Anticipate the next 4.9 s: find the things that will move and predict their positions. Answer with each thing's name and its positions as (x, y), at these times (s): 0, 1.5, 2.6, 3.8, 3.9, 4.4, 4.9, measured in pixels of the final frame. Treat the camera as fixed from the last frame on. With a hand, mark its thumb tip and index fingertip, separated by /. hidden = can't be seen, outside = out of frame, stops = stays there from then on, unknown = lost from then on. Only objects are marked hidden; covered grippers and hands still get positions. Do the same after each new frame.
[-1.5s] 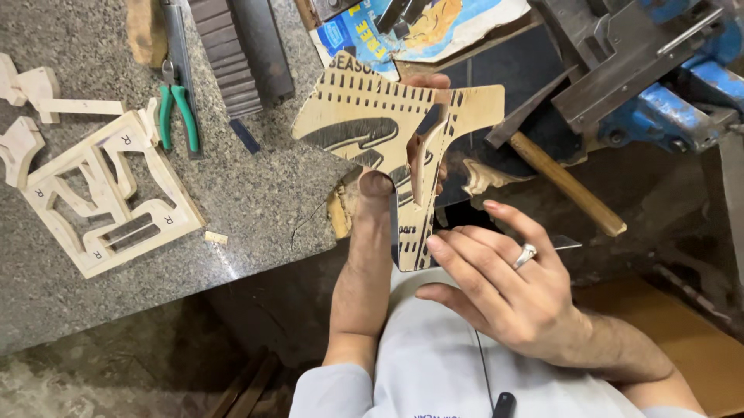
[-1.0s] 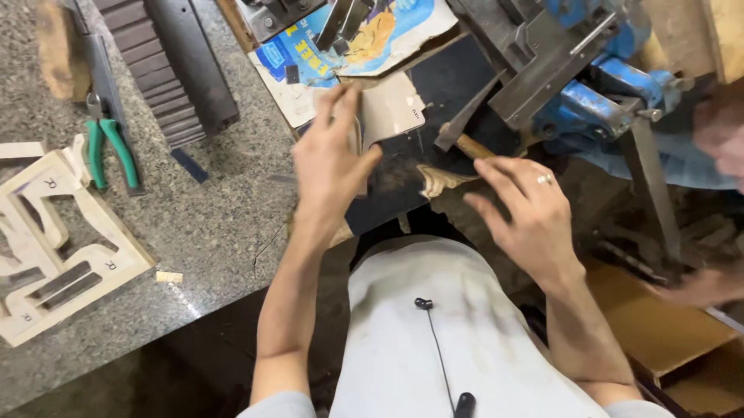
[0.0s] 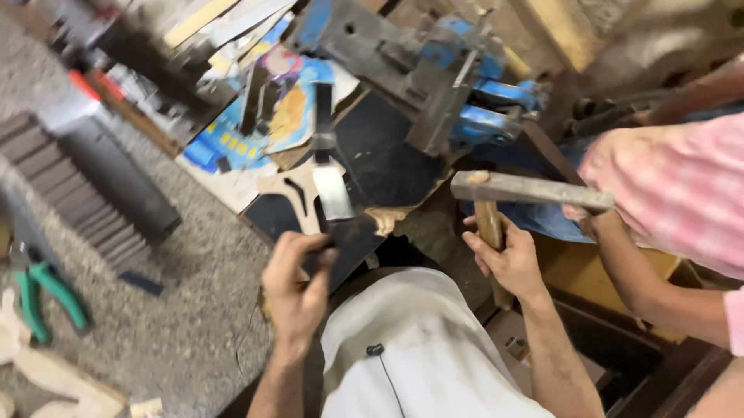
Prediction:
Y-shaped plywood template: (298, 189) (298, 189) (298, 189) (298, 189) (298, 189) (306, 210) (325, 234)
bent dark steel strip: (330, 186) (522, 178) (523, 169) (321, 295) (337, 287) (310, 266) (319, 268)
wooden-handled hammer: (491, 211) (648, 111) (622, 112) (376, 194) (368, 194) (363, 212) (363, 212)
left hand: (330, 253)/(326, 242) (531, 158)/(522, 156) (530, 151)/(520, 148) (323, 304)/(323, 288) (332, 298)/(331, 284) (328, 267)/(307, 249) (324, 269)/(286, 265)
right hand: (468, 239)/(468, 227) (567, 181)/(593, 150) (567, 170)/(593, 142) (407, 209)/(392, 171) (407, 204)/(389, 179) (340, 224)/(302, 216) (344, 262)/(321, 221)

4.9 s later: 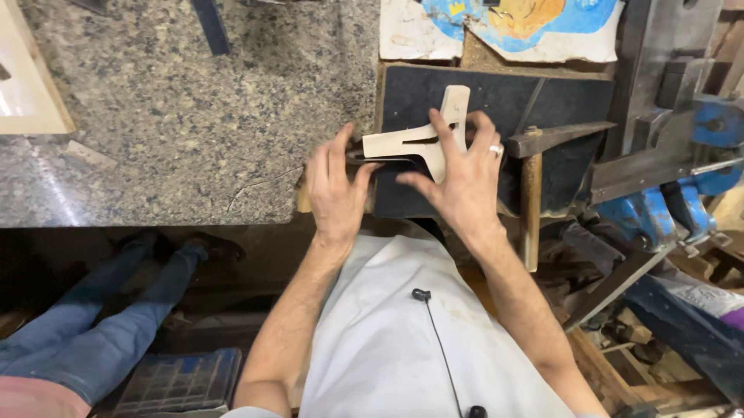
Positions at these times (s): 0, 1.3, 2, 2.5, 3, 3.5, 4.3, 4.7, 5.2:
Y-shaped plywood template: (436, 139) (446, 212) (468, 255) (467, 242) (474, 238) (458, 251) (463, 251) (464, 242) (435, 168)
bent dark steel strip: (378, 160) (449, 125) (481, 174) (461, 169) (459, 167) (437, 192) (453, 192) (456, 182) (520, 135)
left hand: (375, 164)/(348, 125) (423, 198)/(399, 138) (453, 245)/(437, 190) (454, 236)/(429, 187) (457, 237)/(429, 192) (428, 248)/(411, 214) (440, 248)/(427, 207) (445, 233)/(439, 217) (511, 213)/(519, 190)
right hand: (406, 177)/(433, 119) (476, 209)/(475, 194) (497, 258)/(498, 242) (457, 263)/(484, 225) (464, 246)/(479, 218) (449, 264)/(456, 233) (458, 263)/(462, 230) (454, 257)/(465, 226) (458, 174)/(474, 148)

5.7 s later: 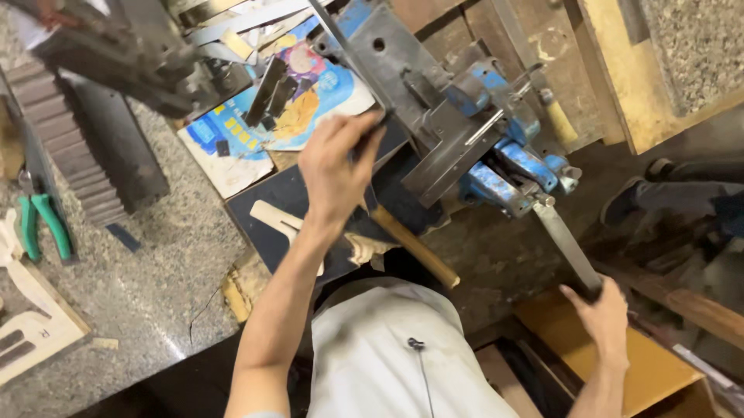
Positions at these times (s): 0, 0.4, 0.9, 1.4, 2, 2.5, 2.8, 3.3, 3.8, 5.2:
Y-shaped plywood template: (291, 229) (291, 229) (291, 229) (291, 229) (291, 229) (291, 229) (291, 229) (310, 245) (327, 247) (334, 334)
bent dark steel strip: (366, 93) (395, 79) (396, 77) (394, 79) (384, 76) (379, 163) (271, 214) (184, 297) (213, 286) (290, 280)
steel lever handle of blue bender: (570, 247) (582, 275) (557, 268) (564, 269) (561, 263) (559, 285) stops
left hand: (378, 133)/(374, 116) (390, 88)/(393, 76) (386, 86)/(392, 73) (382, 87)/(389, 76) (367, 85)/(382, 72) (376, 226)/(365, 211) (298, 280)/(282, 259) (196, 301)/(167, 279) (214, 292)/(197, 268) (287, 329)/(276, 301)
right hand: (562, 283)/(591, 270) (627, 323)/(643, 327) (592, 313)/(607, 306) (601, 320)/(610, 315) (592, 318)/(604, 304) (426, 277)/(445, 239) (317, 289)/(313, 266) (278, 272)/(292, 235) (297, 289)/(312, 247) (327, 347)/(316, 319)

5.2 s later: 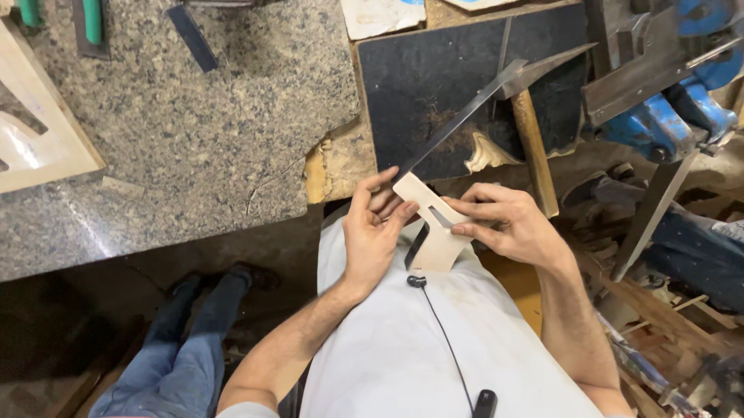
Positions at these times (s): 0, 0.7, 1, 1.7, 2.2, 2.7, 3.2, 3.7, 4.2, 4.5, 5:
Y-shaped plywood template: (439, 226) (433, 210) (434, 172) (465, 189) (464, 200) (429, 158) (406, 53) stops
bent dark steel strip: (430, 149) (414, 138) (379, 120) (311, 183) (311, 193) (309, 163) (488, 123) outside outside outside outside
steel lever handle of blue bender: (648, 218) (648, 218) (648, 218) (648, 218) (648, 218) (648, 218) (648, 218) (576, 222) (558, 224) (558, 219) (563, 231)
left hand: (412, 206)/(394, 173) (408, 203)/(382, 175) (395, 186)/(361, 153) (395, 255)/(400, 244) (400, 270)/(419, 263) (380, 214)/(400, 213) (456, 126)/(485, 119) outside outside outside outside
right hand: (455, 233)/(445, 201) (423, 220)/(436, 187) (428, 192)/(429, 151) (491, 223)/(453, 186) (510, 224)/(462, 193) (464, 181)/(427, 160) (615, 174)/(667, 149) (575, 264)/(584, 267) (576, 271)/(581, 275) (575, 270)/(582, 270) (576, 274)/(585, 270)

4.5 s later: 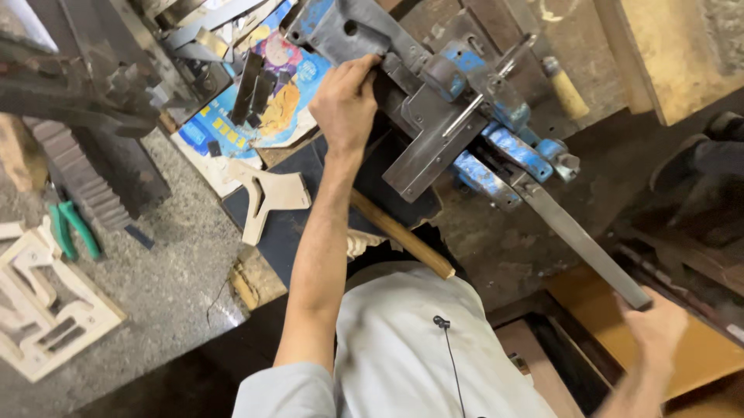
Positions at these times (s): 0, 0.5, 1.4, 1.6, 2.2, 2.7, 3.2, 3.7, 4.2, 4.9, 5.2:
Y-shaped plywood template: (270, 194) (270, 194) (270, 194) (270, 194) (270, 194) (270, 194) (290, 242) (253, 299) (269, 319) (280, 340) (279, 347)
bent dark steel strip: (381, 58) (386, 59) (356, 46) (365, 48) (236, 287) (224, 259) (218, 287) (230, 273) (243, 291) (255, 309) (257, 314)
steel lever handle of blue bender: (584, 244) (594, 258) (580, 239) (591, 240) (548, 287) stops
left hand: (371, 75)/(373, 62) (375, 76)/(377, 62) (360, 65)/(368, 53) (346, 58)/(351, 52) (230, 312)/(225, 309) (228, 281)/(223, 263) (216, 289)/(197, 267) (247, 306)/(224, 282) (254, 323)/(234, 296) (249, 345)/(242, 307) (256, 348)/(238, 327)
right hand: (625, 305)/(642, 302) (627, 310)/(645, 302) (614, 293)/(633, 286) (615, 302)/(635, 294) (287, 279)/(255, 276) (253, 274)/(238, 258) (285, 264)/(290, 203) (258, 325)/(261, 258) (277, 352)/(294, 275) (319, 341)/(336, 296) (328, 346)/(343, 302)

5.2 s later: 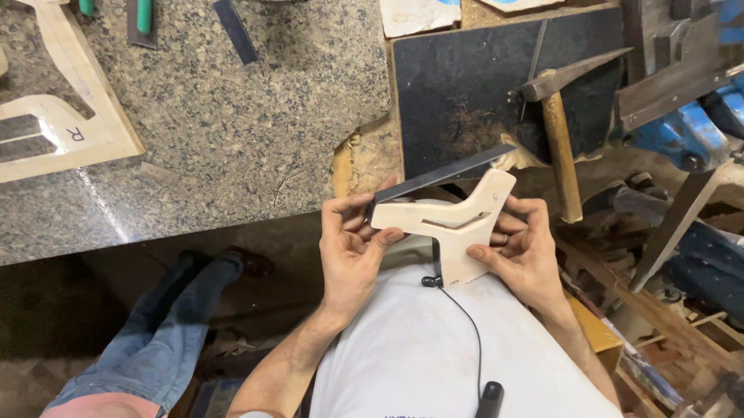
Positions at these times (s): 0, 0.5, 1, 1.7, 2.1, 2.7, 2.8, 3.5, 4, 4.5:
Y-shaped plywood template: (459, 229) (456, 231) (484, 164) (563, 79) stops
bent dark steel strip: (413, 186) (412, 192) (398, 166) (593, 112) (612, 115) (607, 110) (595, 110) (592, 127) (598, 129) (598, 125)
left hand: (396, 228)/(369, 197) (409, 244)/(377, 185) (378, 193)/(387, 187) (575, 227)/(598, 215) (582, 227)/(612, 214) (569, 219)/(594, 207) (567, 217)/(583, 206) (545, 203)/(537, 205) (549, 203)/(546, 203) (547, 198)/(544, 201)
right hand: (473, 247)/(502, 202) (470, 251)/(499, 205) (488, 186)/(510, 148) (637, 245)/(648, 174) (611, 272)/(638, 192) (611, 285)/(623, 194) (622, 282)/(631, 202) (569, 259)/(636, 145) (568, 254)/(611, 161) (570, 255)/(620, 166)

